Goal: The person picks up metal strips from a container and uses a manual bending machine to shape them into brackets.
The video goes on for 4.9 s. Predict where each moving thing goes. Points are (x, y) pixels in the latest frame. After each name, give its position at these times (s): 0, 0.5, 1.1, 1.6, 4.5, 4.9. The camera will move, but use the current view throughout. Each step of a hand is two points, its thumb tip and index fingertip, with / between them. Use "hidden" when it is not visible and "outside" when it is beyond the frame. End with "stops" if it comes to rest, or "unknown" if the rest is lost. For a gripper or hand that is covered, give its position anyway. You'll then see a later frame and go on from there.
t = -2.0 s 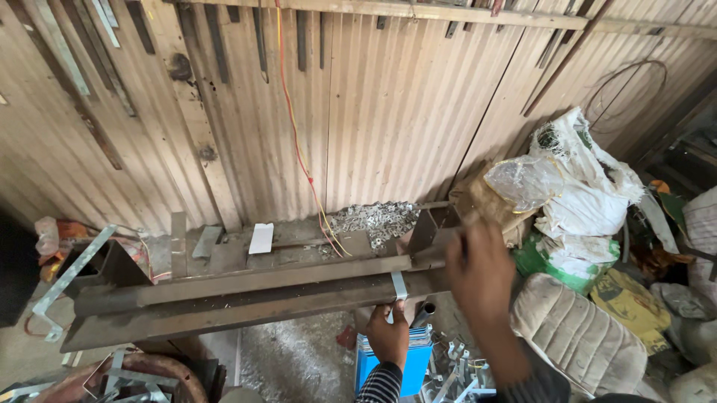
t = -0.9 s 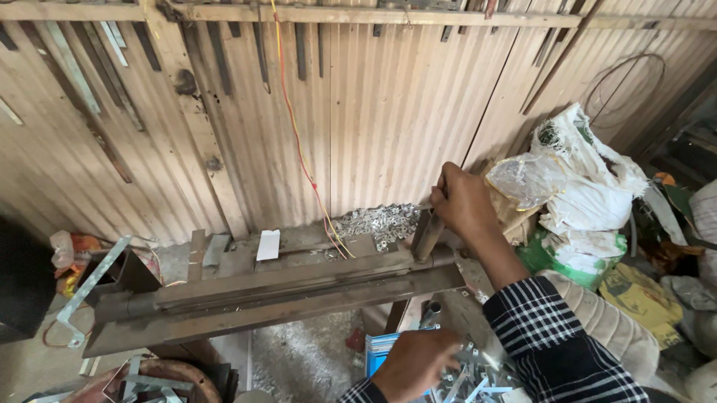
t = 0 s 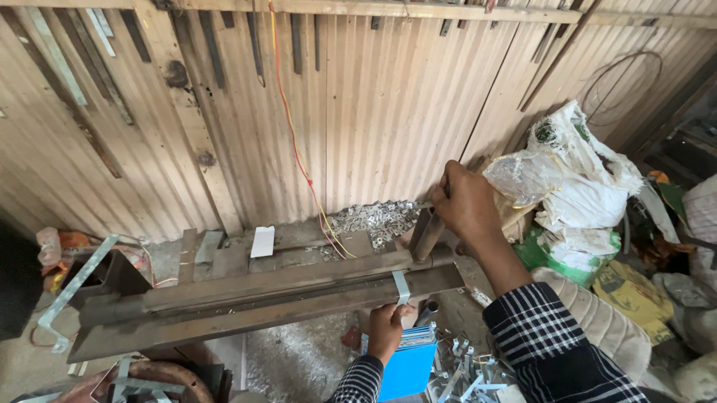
bending machine lever handle: (430, 226) (450, 312) (441, 263) (435, 228) hidden (422, 226)
galvanized metal strip: (401, 292) (404, 300) (408, 335) hidden hidden hidden
galvanized metal strip: hidden hidden hidden hidden outside (394, 315)
left hand: (403, 307)/(410, 308) (406, 314)/(408, 308) (421, 375)/(421, 378) (494, 379)/(470, 362) outside (396, 352)/(397, 352)
right hand: (435, 189)/(448, 186) (467, 324)/(476, 335) (451, 237)/(465, 237) (442, 181)/(451, 175) unknown

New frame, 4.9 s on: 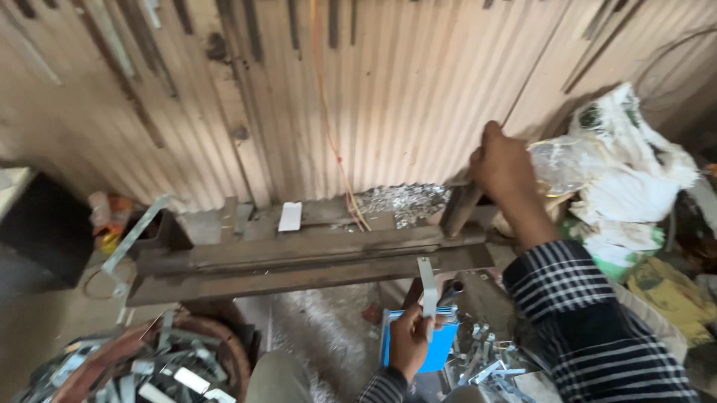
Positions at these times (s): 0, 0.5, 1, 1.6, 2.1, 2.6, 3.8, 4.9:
bending machine lever handle: (464, 201) (467, 204) (482, 227) (479, 293) (473, 209) (470, 204) (474, 210) (469, 211)
galvanized metal strip: (428, 289) (431, 274) (426, 272) (436, 273) (481, 303) (446, 274) (434, 270) (466, 321)
left hand: (428, 323)/(429, 323) (428, 296)/(429, 289) (423, 290)/(424, 287) (442, 323)/(448, 313) (484, 322)/(492, 319) (444, 299)/(452, 293) (427, 288)/(435, 285) (473, 352)/(465, 357)
right hand: (479, 151)/(489, 142) (480, 152)/(489, 146) (496, 206)/(511, 192) (505, 330)/(511, 323) (491, 164)/(493, 154) (482, 159)/(484, 154) (489, 165)/(491, 163) (484, 161)/(484, 164)

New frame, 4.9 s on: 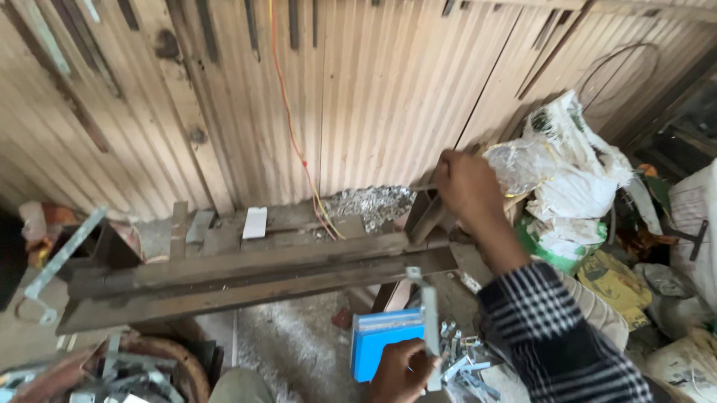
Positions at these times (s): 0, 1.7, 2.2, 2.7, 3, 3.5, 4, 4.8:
bending machine lever handle: (429, 215) hidden hidden (436, 203) (429, 206) (427, 210) (428, 210) (450, 249)
galvanized metal strip: hidden hidden hidden (272, 360) (384, 292) (401, 288) stops
left hand: (437, 356)/(430, 362) (168, 375)/(162, 371) (142, 339)/(143, 344) (279, 392)/(289, 392) (378, 328)/(385, 332) (393, 320)/(398, 321) (386, 318)/(390, 316) (388, 309)/(393, 304)

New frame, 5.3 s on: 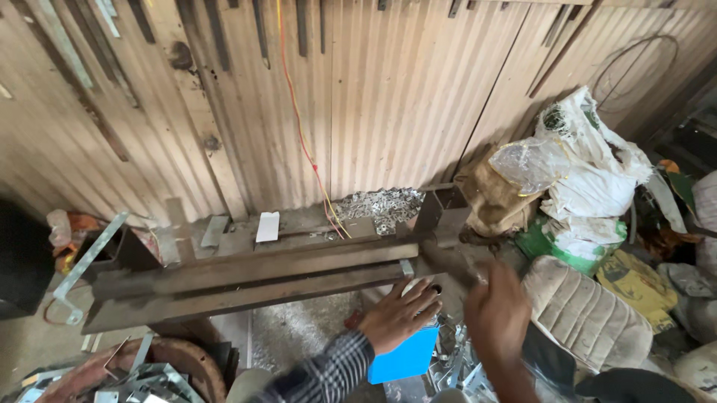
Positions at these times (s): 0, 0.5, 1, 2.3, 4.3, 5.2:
bending machine lever handle: (458, 272) (439, 212) (438, 214) (440, 220) hidden (435, 211)
galvanized metal strip: (408, 272) (432, 306) (410, 279) (441, 322) hidden hidden
left hand: (417, 323)/(429, 306) (421, 335)/(416, 322) (408, 301)/(410, 304) (450, 350)/(440, 353) (201, 327)/(197, 333) (390, 321)/(397, 319)
right hand: (484, 280)/(482, 261) (447, 165)/(444, 165) (447, 168)/(448, 165) (452, 178)/(452, 175) unknown

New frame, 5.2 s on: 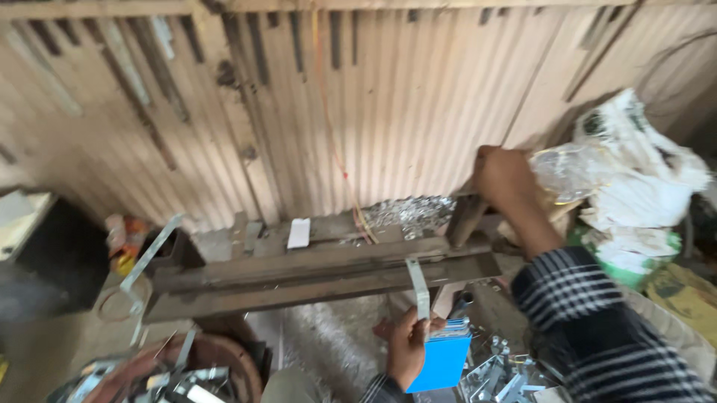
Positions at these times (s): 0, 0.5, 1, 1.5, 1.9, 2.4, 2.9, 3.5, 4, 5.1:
bending machine lever handle: (469, 216) (465, 214) (480, 228) (494, 280) (481, 307) (480, 227) (476, 217) (476, 218) (488, 269) (476, 212)
galvanized metal strip: (420, 291) (433, 278) (432, 278) (437, 286) (439, 281) (445, 274) (452, 284) (431, 278) (429, 280) (513, 337)
left hand: (421, 323)/(429, 322) (429, 299)/(434, 289) (430, 296)/(436, 296) (431, 303)/(432, 293) (441, 331)/(447, 323) (463, 327)/(468, 327) (442, 306)/(441, 301) (430, 296)/(434, 295) (430, 296)/(433, 294) (512, 325)/(512, 327)
right hand: (476, 165)/(478, 164) (474, 163)/(472, 164) (486, 198)/(491, 197) (510, 308)/(511, 287) (494, 354)/(502, 343) (491, 218)/(490, 194) (484, 197)/(480, 180) (484, 200)/(482, 182) (508, 294)/(508, 271) (484, 189)/(483, 175)

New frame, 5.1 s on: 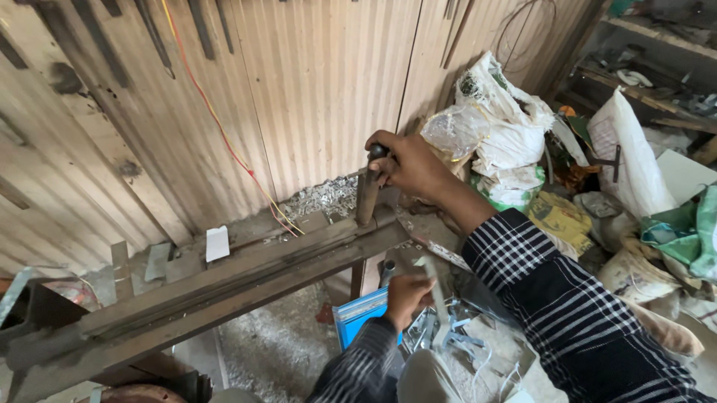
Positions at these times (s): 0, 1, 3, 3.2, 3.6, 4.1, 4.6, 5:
galvanized metal strip: hidden hidden hidden hidden hidden (218, 376) (354, 259) (354, 257)
left hand: (432, 280)/(434, 283) outside outside outside outside (219, 389)/(219, 376) (354, 280)/(355, 278) (354, 271)/(355, 267)

